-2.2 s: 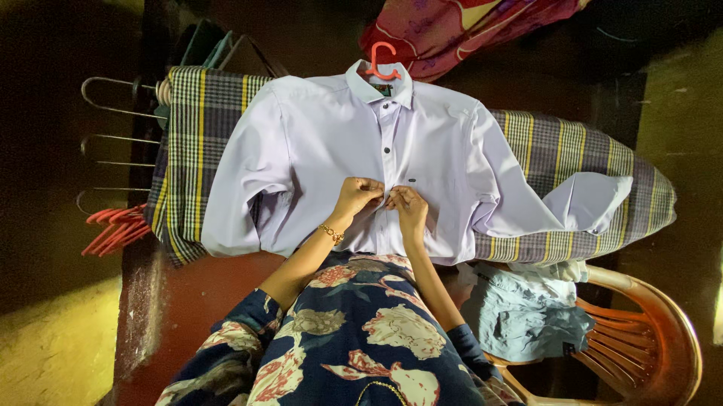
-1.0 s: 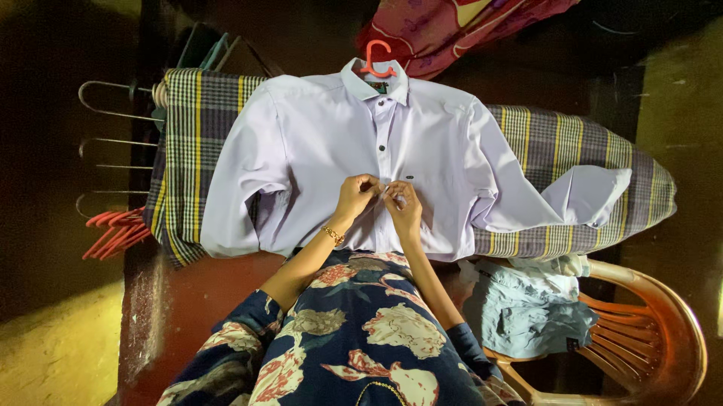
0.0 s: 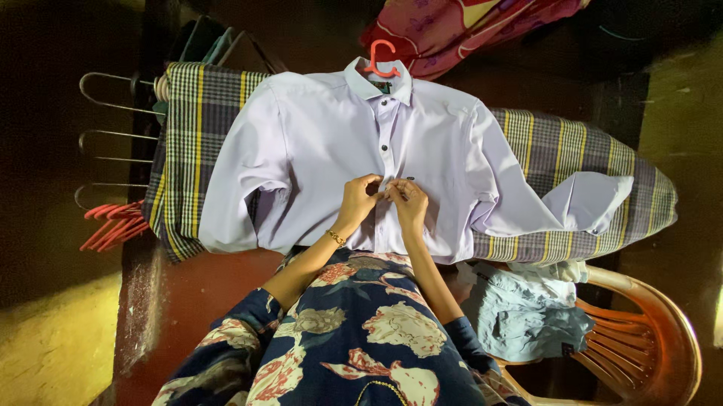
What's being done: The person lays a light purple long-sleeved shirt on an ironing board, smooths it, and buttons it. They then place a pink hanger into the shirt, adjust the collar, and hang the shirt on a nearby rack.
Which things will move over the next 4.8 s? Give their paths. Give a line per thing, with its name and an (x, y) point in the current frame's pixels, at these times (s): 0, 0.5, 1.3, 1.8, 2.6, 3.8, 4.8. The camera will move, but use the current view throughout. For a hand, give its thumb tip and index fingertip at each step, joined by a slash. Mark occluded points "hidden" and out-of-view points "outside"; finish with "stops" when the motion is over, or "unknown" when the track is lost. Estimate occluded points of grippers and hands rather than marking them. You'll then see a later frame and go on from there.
left hand: (386, 193)/(382, 180) (384, 195)/(376, 182) (380, 194)/(375, 182) (377, 189)/(374, 181) (376, 190)/(373, 176) (370, 184)/(366, 173) (258, 180)/(254, 189)
right hand: (390, 187)/(390, 185) (387, 186)/(386, 183) (386, 188)/(387, 184) (387, 191)/(388, 183) (385, 189)/(387, 186) (391, 187)/(390, 183) (486, 205)/(490, 221)

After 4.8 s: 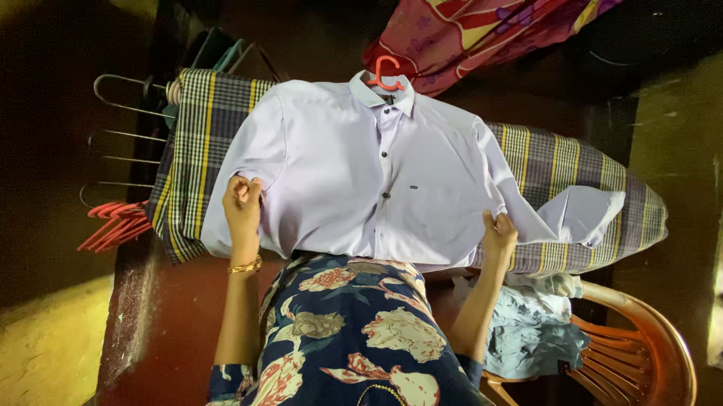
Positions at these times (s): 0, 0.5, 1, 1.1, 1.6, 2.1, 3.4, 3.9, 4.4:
left hand: (264, 182)/(259, 191) (258, 185)/(259, 185) (213, 126)/(223, 123) (226, 118)/(236, 116) (256, 179)/(268, 184) (242, 104)/(245, 104) (267, 227)/(255, 239) (210, 222)/(164, 227) (286, 221)/(275, 224)
right hand: (485, 213)/(489, 228) (469, 213)/(482, 209) (518, 156)/(506, 148) (505, 146)/(497, 135) (461, 221)/(458, 209) (472, 192)/(469, 183) (488, 239)/(494, 223) (476, 253)/(480, 248) (482, 233)/(478, 232)

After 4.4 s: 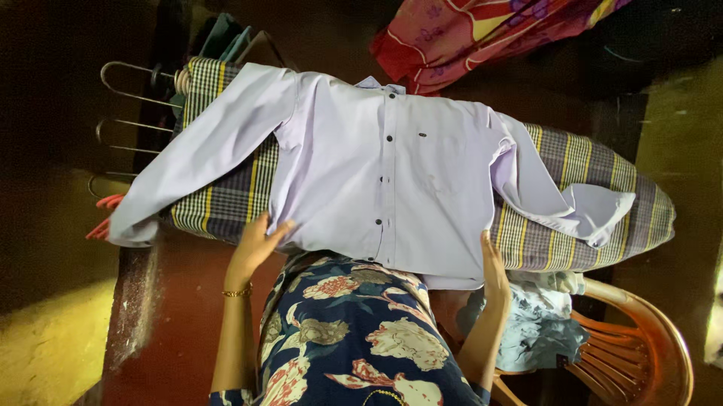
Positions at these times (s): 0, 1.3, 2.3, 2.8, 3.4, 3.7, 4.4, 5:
left hand: (289, 224)/(279, 226) (277, 156)/(275, 162) (326, 161)/(320, 153) (374, 179)/(375, 172) (378, 175)/(381, 179) stops
right hand: (487, 243)/(482, 241) (479, 263)/(479, 260) (378, 186)/(388, 181) (391, 179)/(392, 177) (390, 178)/(391, 175) (388, 181)/(387, 176) (382, 185)/(387, 178) (387, 187)/(391, 187)

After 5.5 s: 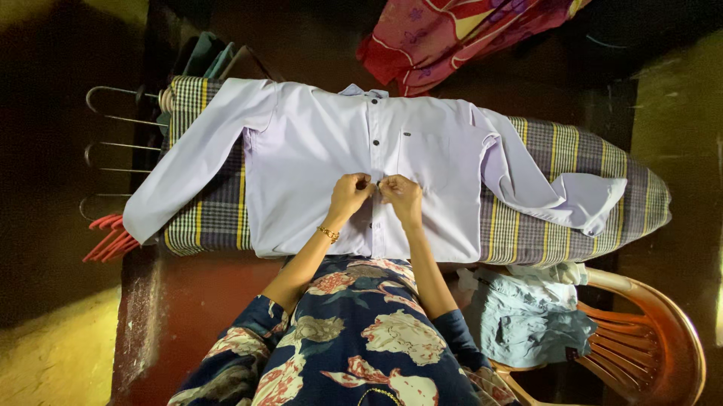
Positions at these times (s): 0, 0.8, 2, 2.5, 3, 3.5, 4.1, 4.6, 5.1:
left hand: (373, 186)/(368, 184) (274, 188)/(233, 175) (241, 160)/(245, 164) (254, 139)/(233, 108) (322, 169)/(322, 162) (354, 168)/(359, 160) (367, 168)/(368, 169) (367, 170)/(369, 172) (361, 177)/(367, 177)
right hand: (382, 187)/(381, 184) (465, 199)/(486, 194) (464, 173)/(472, 167) (477, 152)/(487, 141) (400, 175)/(402, 172) (375, 168)/(377, 165) (380, 167)/(381, 165) (377, 170)/(378, 169) (371, 178)/(370, 172)

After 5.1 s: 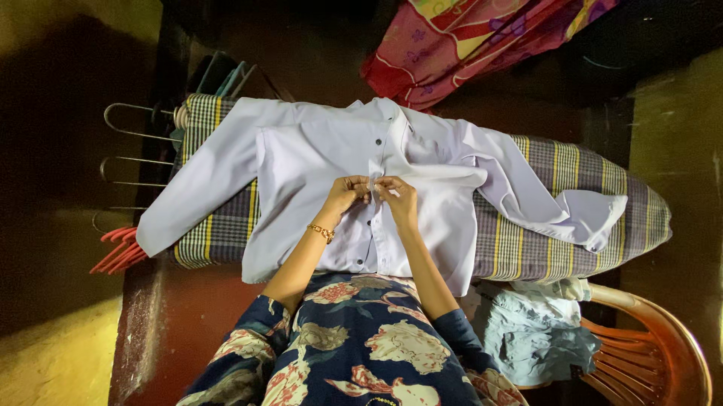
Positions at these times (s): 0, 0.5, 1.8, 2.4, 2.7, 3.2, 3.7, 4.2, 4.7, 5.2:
left hand: (368, 186)/(374, 186) (368, 187)/(374, 185) (368, 184)/(368, 183) (320, 181)/(306, 171) (280, 189)/(256, 179) (251, 135)/(254, 143) (318, 175)/(312, 163) (357, 192)/(356, 190) (372, 185)/(371, 187) (372, 190)/(375, 193)
right hand: (378, 187)/(377, 181) (375, 193)/(381, 189) (375, 192)/(378, 189) (434, 190)/(442, 185) (457, 208)/(483, 197) (486, 170)/(505, 162) (409, 188)/(422, 180) (374, 193)/(379, 187) (383, 188)/(384, 185) (386, 193)/(382, 189)

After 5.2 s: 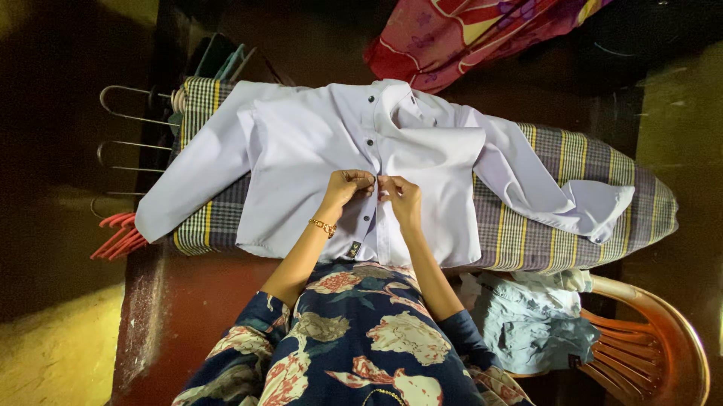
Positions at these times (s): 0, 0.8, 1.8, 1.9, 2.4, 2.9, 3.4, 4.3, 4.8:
light purple long-sleeved shirt: (367, 171) (364, 171) (361, 171) (361, 170) (360, 169) (360, 168) (359, 171) (362, 170) (357, 152)
left hand: (370, 180)/(373, 183) (364, 182)/(370, 181) (361, 180)/(362, 186) (361, 181)/(362, 183) (360, 184)/(357, 179) (362, 183)/(357, 177) (361, 183)/(357, 179) (255, 139)/(252, 137) (254, 113)/(229, 103)
right hand: (384, 182)/(381, 179) (376, 183)/(376, 178) (366, 191)/(372, 175) (367, 190)/(372, 176) (368, 189)/(374, 179) (369, 187)/(371, 178) (374, 184)/(370, 179) (458, 149)/(467, 145) (468, 112)/(496, 105)

